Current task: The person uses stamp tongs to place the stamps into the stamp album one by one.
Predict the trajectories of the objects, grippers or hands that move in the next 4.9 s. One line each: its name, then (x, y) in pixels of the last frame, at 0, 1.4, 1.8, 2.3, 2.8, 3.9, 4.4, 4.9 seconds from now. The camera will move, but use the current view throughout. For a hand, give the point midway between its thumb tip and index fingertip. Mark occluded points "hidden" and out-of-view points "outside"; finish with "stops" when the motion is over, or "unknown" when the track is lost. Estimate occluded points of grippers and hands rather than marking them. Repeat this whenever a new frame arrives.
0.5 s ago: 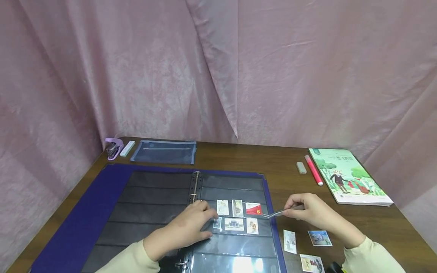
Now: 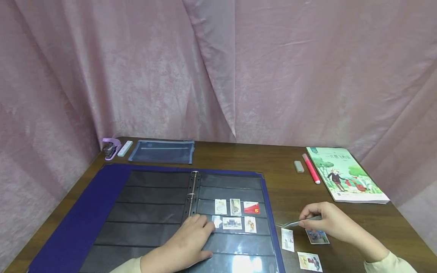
metal stamp tongs: (299, 222) (310, 231) (307, 232) (309, 227) (297, 219) (255, 213) (244, 219) (240, 225)
tall white stamp: (287, 240) (287, 240) (285, 242) (285, 235) (273, 227) (232, 220) (222, 226) (219, 237)
left hand: (212, 243) (209, 243) (210, 243) (210, 234) stops
right hand: (298, 223) (310, 232) (307, 232) (310, 227) (297, 219) (254, 214) (243, 220) (240, 227)

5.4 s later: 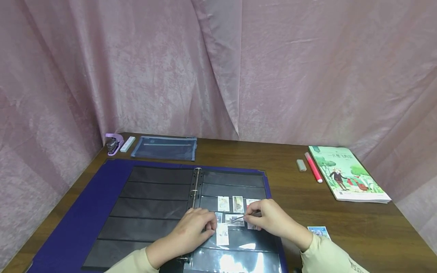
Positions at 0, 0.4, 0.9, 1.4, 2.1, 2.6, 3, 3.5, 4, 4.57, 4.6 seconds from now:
metal stamp tongs: (244, 218) (242, 221) (242, 223) (246, 222) (278, 214) (308, 216) (329, 221) (341, 227) (346, 227) (350, 231) (350, 231)
right hand: (243, 220) (241, 223) (241, 224) (246, 222) (277, 214) (308, 217) (328, 222) (342, 228) (347, 229) (348, 232) (348, 232)

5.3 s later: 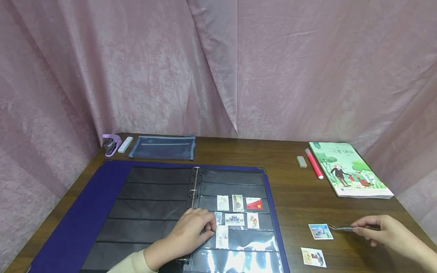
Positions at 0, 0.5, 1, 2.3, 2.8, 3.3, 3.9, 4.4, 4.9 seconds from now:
metal stamp tongs: (352, 229) (351, 232) (347, 232) (337, 224) (336, 225) (337, 225) (340, 215) (329, 205) (302, 204)
blue picture stamp: (321, 232) (319, 234) (317, 235) (310, 233) (310, 234) (310, 237) (309, 222) (297, 214) (272, 213)
right hand: (351, 228) (349, 232) (348, 231) (336, 225) (334, 226) (336, 227) (340, 216) (328, 206) (301, 205)

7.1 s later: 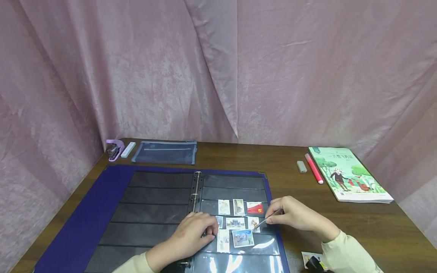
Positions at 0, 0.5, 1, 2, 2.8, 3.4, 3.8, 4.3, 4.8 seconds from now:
metal stamp tongs: (266, 220) (265, 222) (266, 225) (293, 225) (341, 250) (356, 260) (349, 259) (339, 257) (330, 257)
cream and yellow picture stamp: (312, 259) (312, 259) (312, 259) (312, 259) (312, 259) (312, 259) (312, 259) (307, 260) (300, 265)
left hand: (213, 235) (213, 235) (213, 236) (215, 239) (214, 261) (212, 262) (211, 262) (211, 263) (208, 261)
right hand: (263, 221) (261, 223) (263, 226) (292, 226) (341, 250) (356, 259) (351, 259) (342, 258) (332, 256)

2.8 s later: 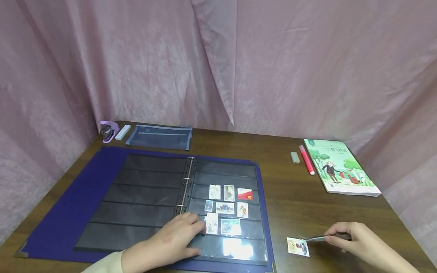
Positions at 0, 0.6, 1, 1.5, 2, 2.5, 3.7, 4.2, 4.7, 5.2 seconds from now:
metal stamp tongs: (324, 238) (337, 247) (331, 246) (322, 244) (313, 244) (306, 243) (294, 225) (267, 219) (251, 221) (257, 222)
cream and yellow picture stamp: (298, 246) (298, 246) (298, 246) (290, 246) (283, 250) (284, 251) (267, 230) (242, 225) (233, 235) (234, 235)
right hand: (324, 237) (338, 247) (333, 246) (324, 245) (315, 243) (309, 244) (294, 226) (268, 220) (250, 222) (255, 222)

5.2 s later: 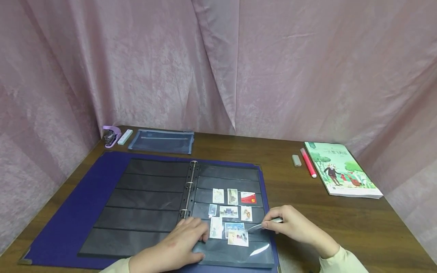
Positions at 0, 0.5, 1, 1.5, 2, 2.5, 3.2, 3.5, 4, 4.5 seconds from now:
metal stamp tongs: (262, 225) (258, 228) (254, 227) (247, 230) (246, 232) (251, 224) (269, 215) (279, 211) (298, 201) (319, 203)
cream and yellow picture stamp: (238, 238) (236, 241) (234, 242) (233, 245) stops
right hand: (260, 225) (257, 228) (253, 228) (245, 229) (245, 231) (250, 224) (266, 217) (274, 209) (293, 200) (313, 202)

